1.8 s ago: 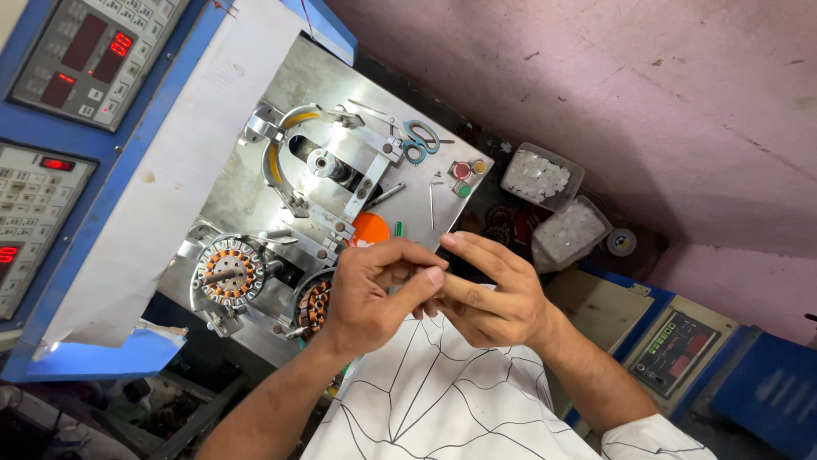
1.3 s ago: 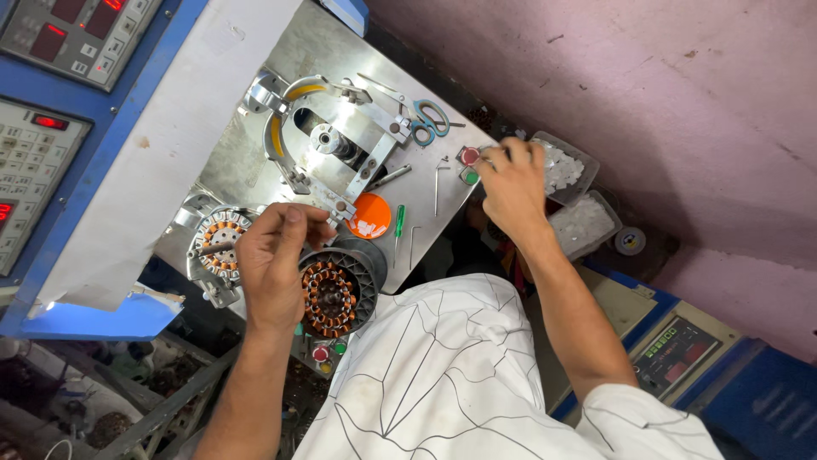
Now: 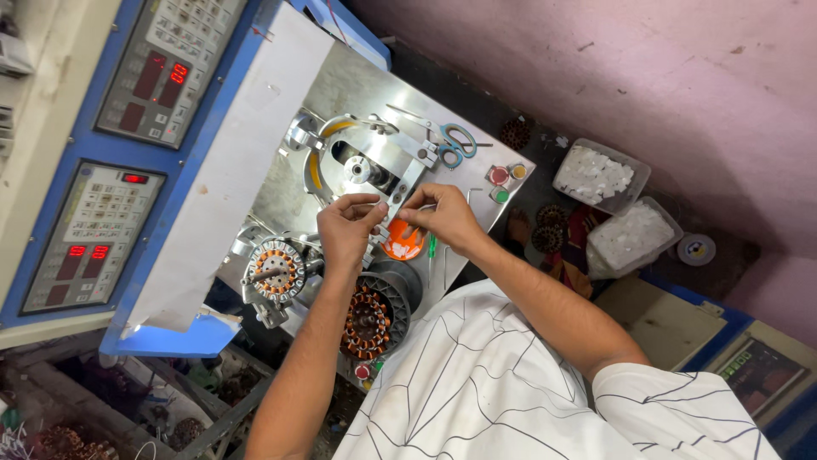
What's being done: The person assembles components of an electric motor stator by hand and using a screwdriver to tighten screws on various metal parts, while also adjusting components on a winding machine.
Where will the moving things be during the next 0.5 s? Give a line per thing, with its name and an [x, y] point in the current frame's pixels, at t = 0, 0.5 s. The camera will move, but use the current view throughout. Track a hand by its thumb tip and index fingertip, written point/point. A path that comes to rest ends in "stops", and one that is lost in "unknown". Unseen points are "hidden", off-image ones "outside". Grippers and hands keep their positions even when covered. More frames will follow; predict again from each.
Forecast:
small thin metal pin: [391, 208] [329, 182]
left hand: [384, 206]/[378, 200] [315, 185]/[314, 180]
right hand: [401, 212]/[404, 210] [334, 162]/[335, 161]

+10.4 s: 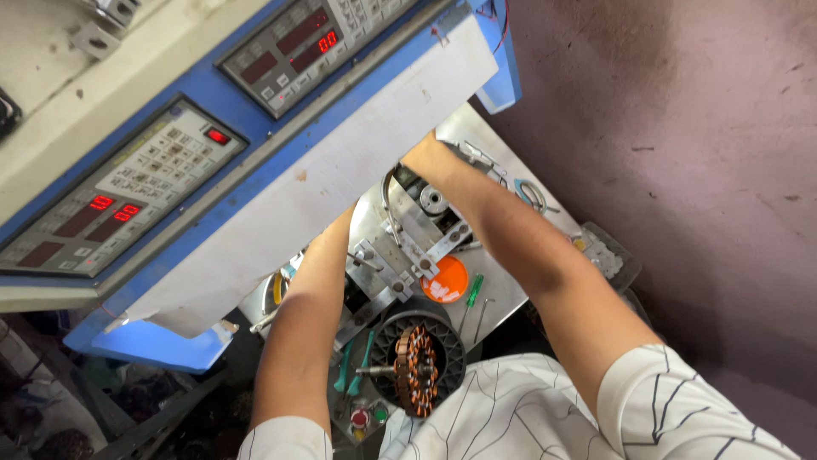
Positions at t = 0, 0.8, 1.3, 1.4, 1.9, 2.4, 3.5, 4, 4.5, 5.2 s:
copper-wound stator with shaft on teal-rimmed holder: hidden [305, 269] [305, 269] [305, 269] [303, 269] [301, 270] [412, 290] [430, 206] [424, 201] [426, 188]
right hand: [373, 126]/[375, 113] [367, 128]/[376, 114] [502, 259]/[507, 256] [500, 253]/[505, 252] [499, 282]/[501, 278] [511, 328]/[511, 323] [449, 406]/[463, 345] [449, 235]/[447, 200] [446, 205]/[436, 170] [436, 176]/[408, 167]

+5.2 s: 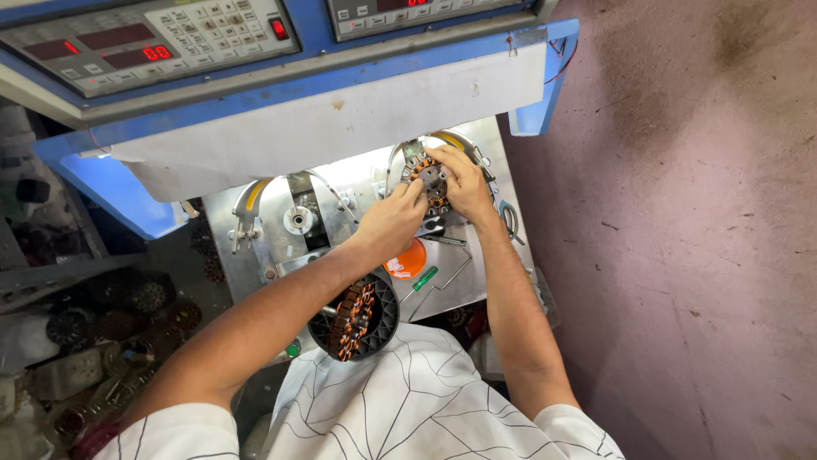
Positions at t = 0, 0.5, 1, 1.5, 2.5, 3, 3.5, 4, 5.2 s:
copper-wound stator with shaft on teal-rimmed holder: [431, 180] [430, 184] [435, 184] [429, 183] [424, 196] [421, 192] [422, 192] [419, 195] [425, 205]
long silver hex key: [457, 271] [457, 271] [457, 271] [457, 271] [453, 295] [485, 272] [484, 267] [462, 229] [463, 226]
left hand: [407, 226]/[418, 205] [415, 217]/[422, 197] [412, 218]/[423, 198] [416, 222]/[421, 210] [460, 238]/[394, 210] [453, 228]/[395, 202] [465, 267]/[459, 261] [433, 222]/[428, 215] [455, 234]/[391, 208]
right hand: [450, 169]/[430, 148] [438, 188]/[434, 172] [442, 199]/[437, 193] [425, 180]/[431, 175] [475, 275]/[479, 270] [502, 269]/[501, 259] [510, 265]/[508, 256] [472, 239]/[473, 232] [474, 231]/[469, 219]

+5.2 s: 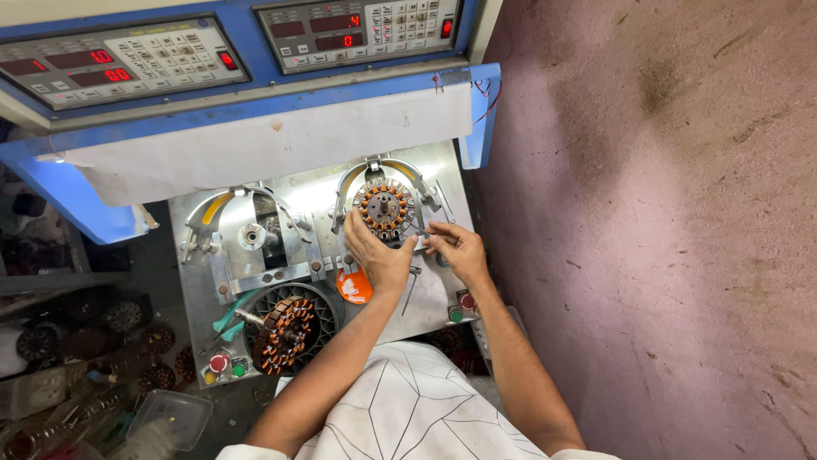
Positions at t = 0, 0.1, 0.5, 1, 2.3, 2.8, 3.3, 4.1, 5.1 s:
long silver hex key: [425, 233] [425, 231] [427, 229] [453, 251] [457, 245] [470, 181] [426, 259] [411, 257] [400, 261]
left hand: [413, 238]/[351, 209] [414, 234]/[350, 203] [415, 233]/[353, 199] [406, 229]/[353, 197] [374, 194]/[352, 178] [396, 232]/[369, 213] [414, 242]/[415, 242] [390, 230]/[384, 220] [386, 225]/[389, 226]
right hand: [432, 237]/[430, 226] [433, 237]/[430, 229] [439, 224]/[437, 231] [468, 248]/[462, 250] [451, 247]/[459, 250] [460, 181]/[461, 175] [449, 252]/[453, 251] [415, 256]/[410, 266] [408, 256]/[403, 267]

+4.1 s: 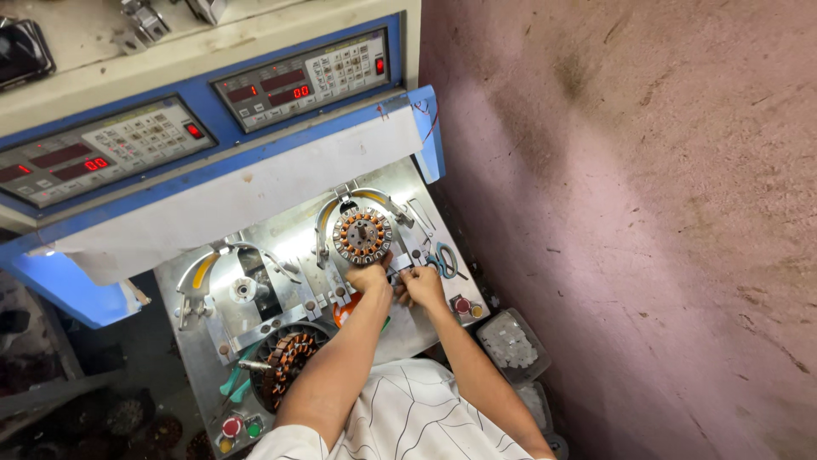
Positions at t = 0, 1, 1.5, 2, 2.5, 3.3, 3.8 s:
long silver hex key: [398, 272] [389, 280] [392, 280] [405, 298] stops
left hand: [372, 253]/[364, 245] [368, 249]/[370, 249] [376, 256]/[366, 253] [387, 251]/[329, 234] [387, 252]/[329, 235] [384, 248]/[326, 233] [385, 245]/[324, 229]
right hand: [401, 270]/[400, 282] [395, 273]/[393, 284] [396, 277]/[403, 282] [413, 306]/[424, 302] [452, 304]/[459, 290] [458, 303]/[461, 299] [457, 302]/[458, 297]

